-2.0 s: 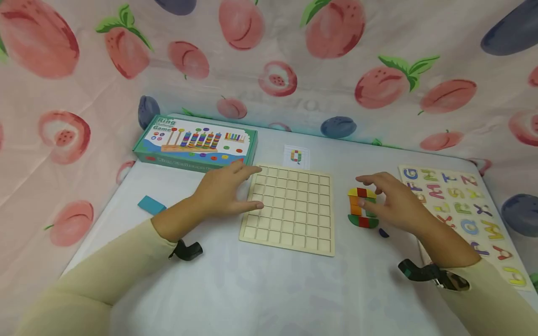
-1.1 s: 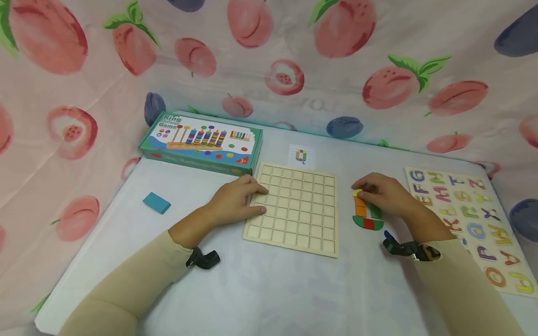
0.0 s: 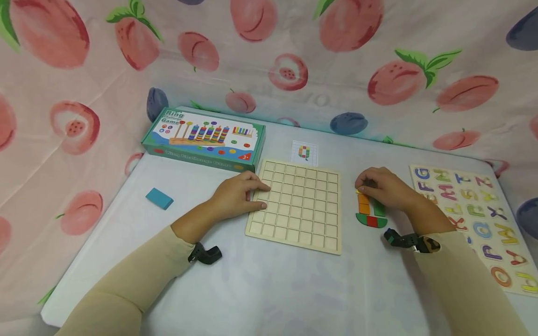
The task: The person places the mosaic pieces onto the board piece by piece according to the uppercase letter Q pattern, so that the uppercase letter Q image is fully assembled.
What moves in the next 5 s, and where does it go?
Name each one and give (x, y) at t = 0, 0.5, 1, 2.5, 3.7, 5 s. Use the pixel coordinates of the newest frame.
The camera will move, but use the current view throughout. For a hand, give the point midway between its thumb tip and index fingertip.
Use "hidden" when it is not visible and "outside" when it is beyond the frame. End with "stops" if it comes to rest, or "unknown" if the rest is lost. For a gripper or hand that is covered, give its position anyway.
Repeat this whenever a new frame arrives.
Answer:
yellow quarter-circle mosaic piece: (358, 190) (360, 189) (359, 191) (298, 174) (287, 180) (289, 180)
right hand: (359, 187) (360, 188) (360, 188) (300, 170) (289, 176) (336, 179)

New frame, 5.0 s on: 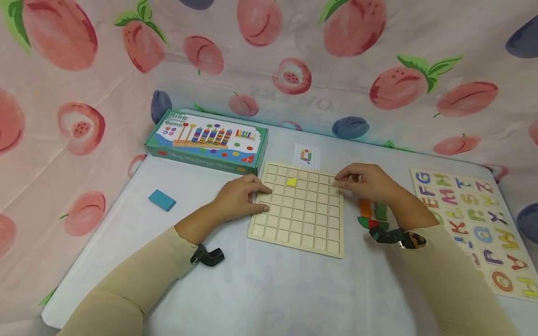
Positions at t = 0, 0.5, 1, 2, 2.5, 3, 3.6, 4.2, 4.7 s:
red square mosaic piece: (372, 195) (372, 195) (372, 195) (365, 189) (347, 183) (331, 177) (307, 178) (301, 183) (302, 184)
right hand: (338, 182) (367, 189) (370, 193) (363, 183) (347, 178) (331, 172) (308, 172) (302, 178) (302, 179)

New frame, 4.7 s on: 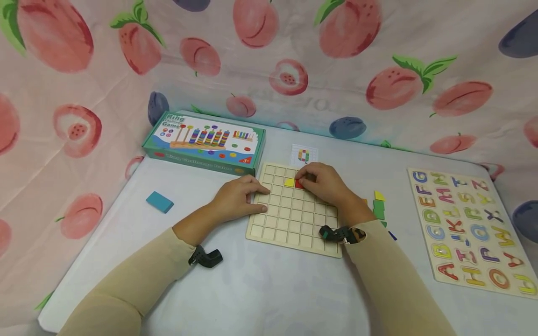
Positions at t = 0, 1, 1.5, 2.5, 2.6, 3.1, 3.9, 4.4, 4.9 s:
yellow quarter-circle mosaic piece: (379, 196) hidden hidden (377, 195) (378, 195) (379, 195) (359, 185) (336, 184) (317, 183)
right hand: (299, 179) (323, 174) (354, 182) (377, 194) (377, 194) (378, 193) (359, 180) (337, 179) (318, 178)

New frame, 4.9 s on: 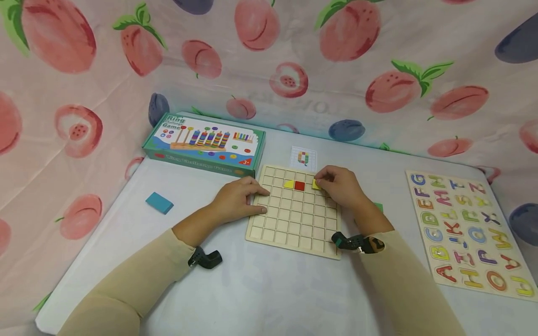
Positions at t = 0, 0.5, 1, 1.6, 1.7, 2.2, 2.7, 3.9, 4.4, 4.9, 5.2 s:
green square mosaic piece: (378, 207) (378, 207) (378, 207) (378, 207) (378, 207) hidden hidden (377, 206) (377, 207) (375, 203) (365, 196)
right hand: (318, 180) (311, 182) (310, 184) (309, 186) (311, 185) (341, 189) (367, 198) (379, 207) (379, 202) (377, 197) (368, 191)

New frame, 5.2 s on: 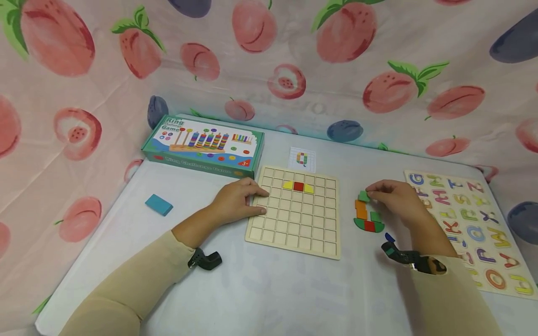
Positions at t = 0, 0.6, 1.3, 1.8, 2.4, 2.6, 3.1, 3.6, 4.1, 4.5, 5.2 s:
green square mosaic piece: (364, 196) (335, 189) (314, 193) (308, 198) stops
right hand: (367, 191) (339, 184) (317, 188) (313, 192) (312, 196) (313, 196) (318, 193) (346, 190) (371, 195) (376, 205) (376, 214)

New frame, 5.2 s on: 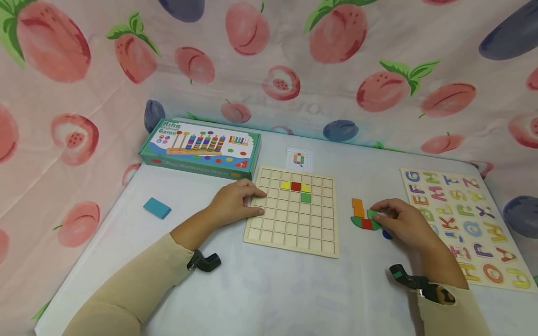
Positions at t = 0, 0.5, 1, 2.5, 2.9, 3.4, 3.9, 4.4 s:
green square mosaic piece: (372, 215) (373, 214) (373, 213) (326, 200) (313, 201) (306, 206) stops
right hand: (373, 212) (375, 211) (375, 208) (329, 193) (317, 197) (310, 202) stops

